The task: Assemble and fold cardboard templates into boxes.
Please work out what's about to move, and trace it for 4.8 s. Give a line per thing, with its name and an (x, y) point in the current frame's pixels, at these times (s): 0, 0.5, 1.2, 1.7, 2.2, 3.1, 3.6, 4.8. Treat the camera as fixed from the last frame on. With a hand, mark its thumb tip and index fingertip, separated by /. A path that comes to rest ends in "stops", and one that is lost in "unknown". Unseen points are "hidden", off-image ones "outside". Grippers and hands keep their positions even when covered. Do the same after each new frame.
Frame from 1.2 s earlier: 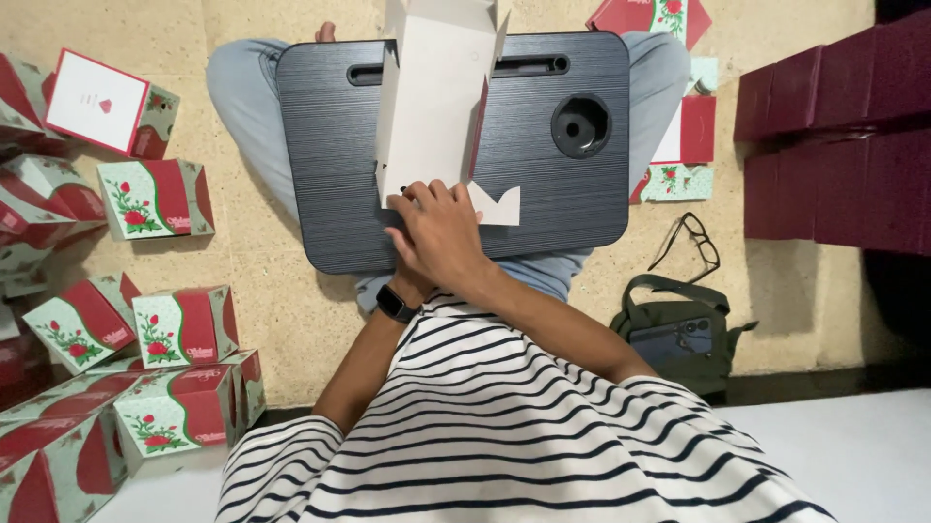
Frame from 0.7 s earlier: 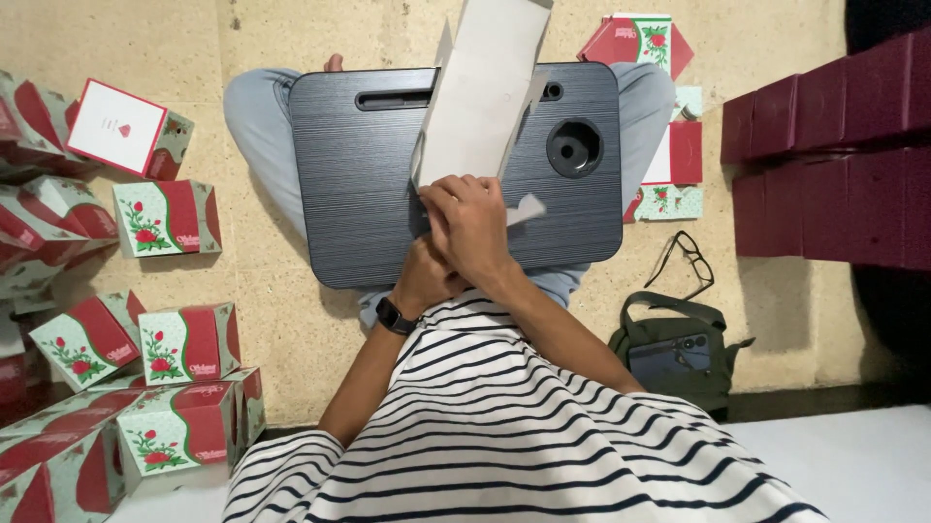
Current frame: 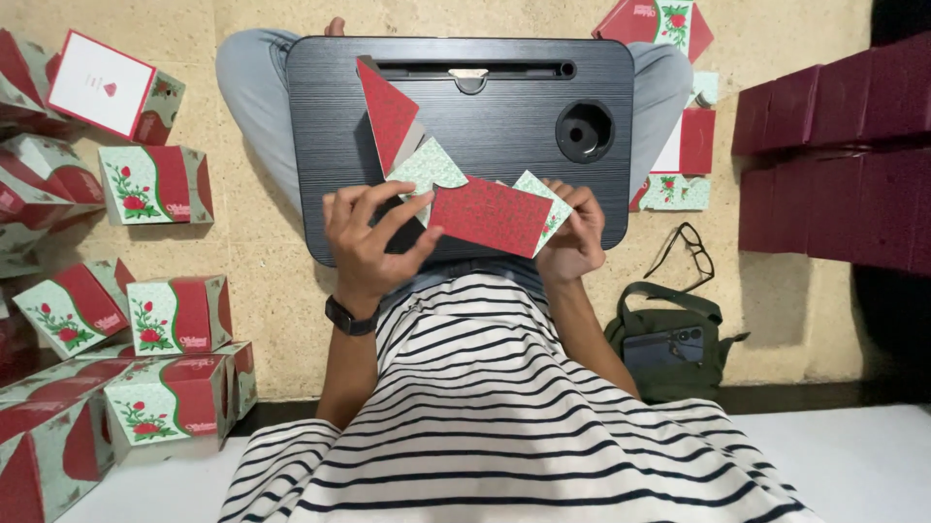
red and green floral cardboard box template: (454, 186) (434, 215) (442, 206) (437, 208) (432, 208) (427, 215) (427, 216) (437, 218)
left hand: (446, 229)/(433, 194) (483, 260)/(490, 209) (479, 227)/(475, 205) (474, 242)/(482, 211) (463, 248)/(480, 219) (465, 250)/(472, 224) (465, 252)/(472, 225) (437, 220)/(406, 170)
right hand: (573, 217)/(563, 223) (553, 218)/(548, 233) (600, 202)/(582, 210) (563, 192)/(558, 206) (525, 197)/(533, 207) (517, 202)/(514, 198) (513, 202)/(514, 200) (517, 202)/(521, 193)

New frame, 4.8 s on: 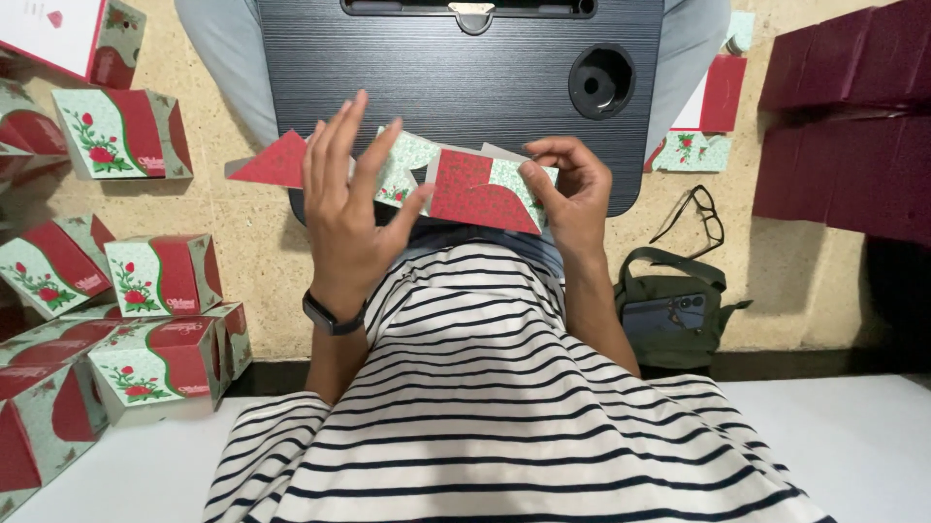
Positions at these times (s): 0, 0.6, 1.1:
left hand: (434, 181)/(398, 122) (398, 172)/(373, 149) (440, 200)/(428, 170)
right hand: (524, 160)/(529, 150) (530, 164)/(537, 164) (482, 197)/(496, 187)

